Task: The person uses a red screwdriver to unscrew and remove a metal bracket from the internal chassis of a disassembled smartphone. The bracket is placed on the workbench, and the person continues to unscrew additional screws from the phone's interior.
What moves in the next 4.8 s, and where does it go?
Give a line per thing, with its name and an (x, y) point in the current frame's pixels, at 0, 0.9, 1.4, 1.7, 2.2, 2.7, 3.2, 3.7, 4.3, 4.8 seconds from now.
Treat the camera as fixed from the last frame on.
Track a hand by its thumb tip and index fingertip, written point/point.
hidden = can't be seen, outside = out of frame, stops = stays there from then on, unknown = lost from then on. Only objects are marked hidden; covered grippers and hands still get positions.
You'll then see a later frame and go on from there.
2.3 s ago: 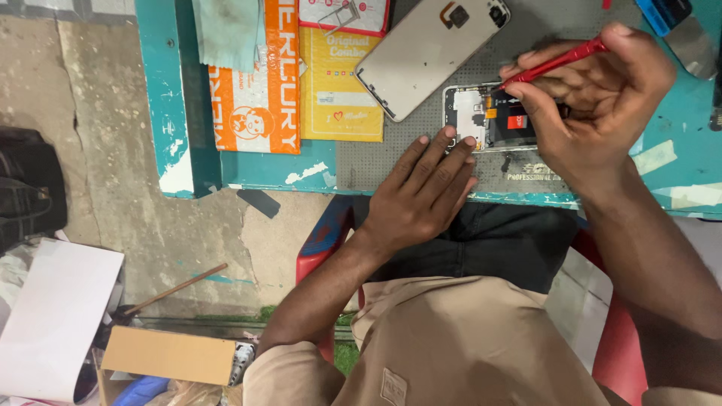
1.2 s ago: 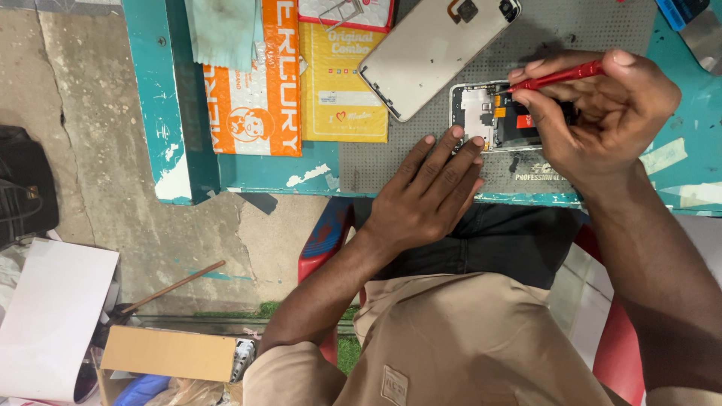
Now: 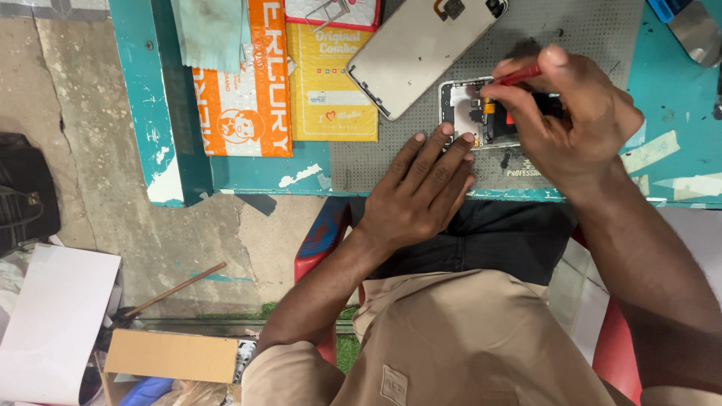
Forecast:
red screwdriver: (516, 77) (518, 76) (516, 69) (519, 74) (515, 73) (518, 74) (522, 64) stops
right hand: (485, 88)/(547, 48) (514, 73)/(553, 44) (504, 70)/(549, 42) (505, 80)/(555, 46) (501, 85)/(549, 55) (493, 105)/(556, 62) (494, 83)/(560, 36) (501, 85)/(564, 39) (497, 88)/(551, 34) (487, 93)/(565, 40)

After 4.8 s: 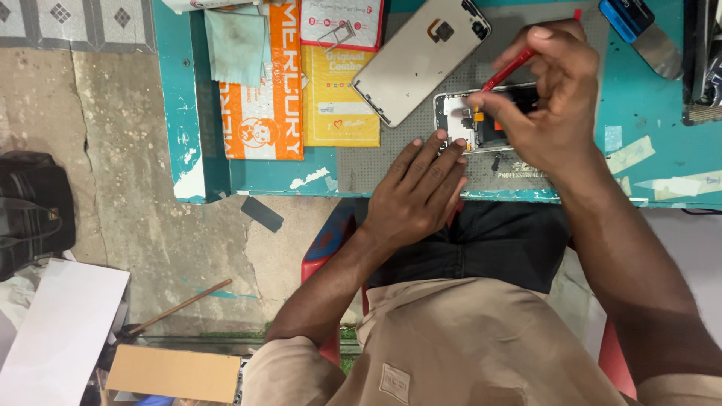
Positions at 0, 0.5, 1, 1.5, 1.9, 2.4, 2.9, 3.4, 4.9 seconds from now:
red screwdriver: (507, 71) (517, 68) (510, 76) (509, 74) (509, 74) (507, 77) (509, 72) (517, 65) (564, 50)
left hand: (460, 182)/(460, 163) (460, 182)/(459, 162) (459, 183)/(459, 160) (460, 181)/(460, 157) (461, 182)/(461, 159) (461, 181)/(461, 159) (467, 110)/(474, 78) (451, 102)/(467, 85) (471, 93)/(468, 69)
right hand: (476, 99)/(535, 47) (499, 84)/(552, 37) (494, 86)/(541, 48) (494, 87)/(543, 43) (494, 85)/(540, 47) (484, 89)/(539, 51) (490, 90)/(540, 46) (487, 93)/(550, 36) (517, 73)/(617, 30)

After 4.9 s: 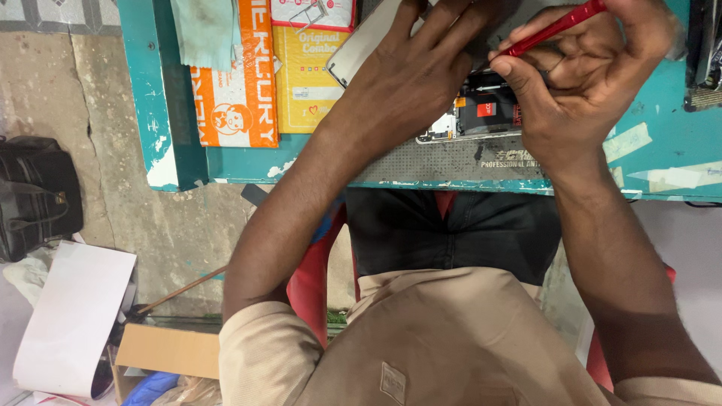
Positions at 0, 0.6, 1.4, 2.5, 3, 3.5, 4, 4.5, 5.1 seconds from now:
red screwdriver: (547, 33) (548, 38) (495, 76) (502, 103) (503, 104) (494, 110) (488, 99) (484, 112) (494, 94)
left hand: (456, 78)/(454, 52) (408, 69)/(396, 63) (443, 141)/(434, 109) (442, 149)/(423, 106) stops
right hand: (499, 58)/(601, 10) (505, 62)/(604, 12) (477, 94)/(530, 44) (480, 114)/(544, 84) (480, 117)/(541, 88) (481, 119)/(515, 88) (479, 109)/(516, 74) (471, 125)/(507, 105) (472, 108)/(528, 72)

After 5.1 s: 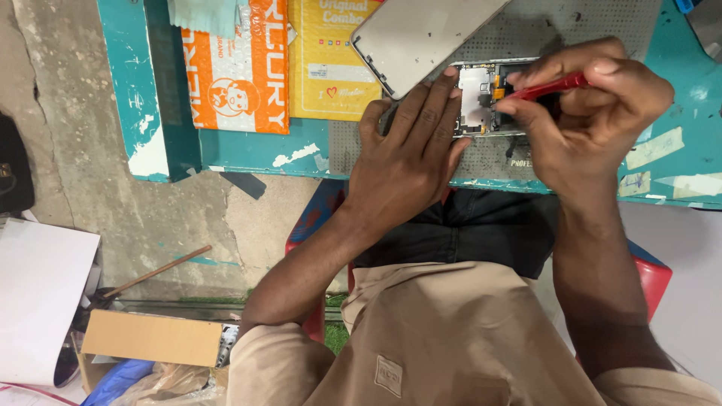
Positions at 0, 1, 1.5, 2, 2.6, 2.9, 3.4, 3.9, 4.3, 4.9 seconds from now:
red screwdriver: (544, 88) (547, 86) (550, 82) (542, 85) (541, 87) (544, 89) (579, 83) (596, 80) (587, 78) (574, 75)
left hand: (468, 143)/(453, 95) (469, 144)/(452, 94) (473, 145)/(452, 89) (473, 146)/(453, 93) (471, 146)/(453, 95) (470, 145)/(454, 95) (474, 147)/(460, 83) (456, 136)/(469, 54) (460, 132)/(470, 53) (458, 130)/(473, 56)
right hand: (511, 101)/(596, 67) (509, 106)/(603, 69) (518, 98)/(594, 55) (506, 104)/(595, 62) (507, 109)/(593, 70) (522, 99)/(601, 67) (545, 94)/(645, 68) (557, 95)/(668, 67) (544, 91)/(654, 63) (532, 93)/(642, 57)

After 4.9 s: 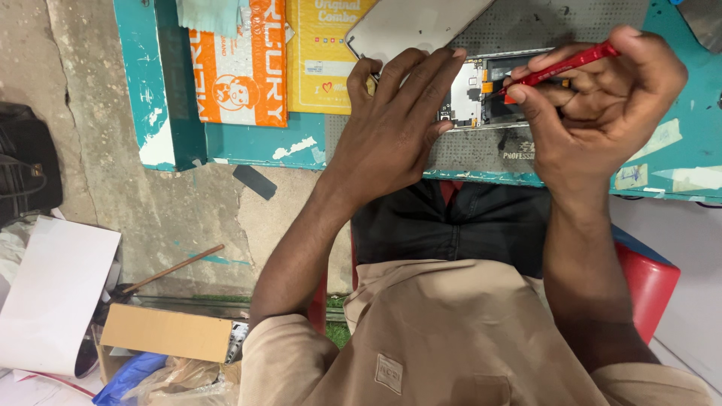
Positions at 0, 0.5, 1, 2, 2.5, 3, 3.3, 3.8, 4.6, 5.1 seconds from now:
red screwdriver: (555, 69) (561, 66) (567, 66) (591, 65) (606, 60) (601, 66) (605, 61) (599, 62) (612, 64) (609, 64)
silver metal bracket with black edge: (463, 94) (463, 94) (463, 94) (456, 87) (439, 70) hidden hidden hidden (411, 4) (411, 14)
left hand: (448, 128)/(456, 54) (453, 137)/(454, 55) (456, 144)/(451, 53) (457, 141)/(439, 51) (442, 128)/(428, 59) (390, 43)/outside (414, 38)/outside (424, 17)/outside (403, 63)/outside (401, 71)/outside
right hand: (518, 89)/(615, 47) (524, 79)/(622, 46) (525, 86)/(627, 49) (544, 75)/(671, 49) (558, 71)/(697, 50) (551, 78)/(687, 56) (553, 73)/(695, 46) (550, 74)/(686, 46) (556, 76)/(694, 55) (556, 73)/(695, 53)

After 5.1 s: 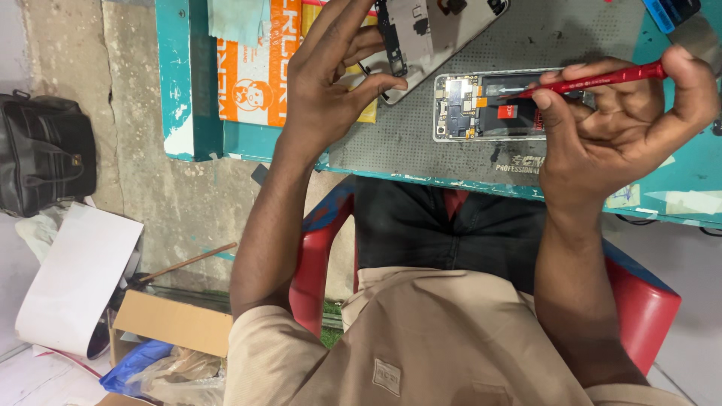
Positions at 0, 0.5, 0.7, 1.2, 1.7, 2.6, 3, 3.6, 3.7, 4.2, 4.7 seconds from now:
silver metal bracket with black edge: (410, 34) (411, 36) (409, 32) (415, 47) (415, 73) (404, 73) (406, 76) (403, 73) (402, 73) (389, 52) (379, 11)
left hand: (400, 85)/(368, 3) (410, 81)/(396, 37) (402, 68)/(389, 31) (394, 44)/(396, 26) (401, 50)/(401, 36) (392, 32)/(398, 26) (401, 39)/(410, 25) (398, 40)/(409, 23) (398, 40)/(409, 25) (373, 22)/(377, 7) outside
right hand: (543, 90)/(659, 73) (550, 95)/(675, 82) (550, 97)/(674, 87) (551, 96)/(673, 89) (550, 96)/(675, 84) (547, 97)/(667, 84) (547, 96)/(671, 83) (548, 96)/(671, 81) (547, 99)/(670, 84) (548, 95)/(674, 80) (549, 99)/(665, 86)

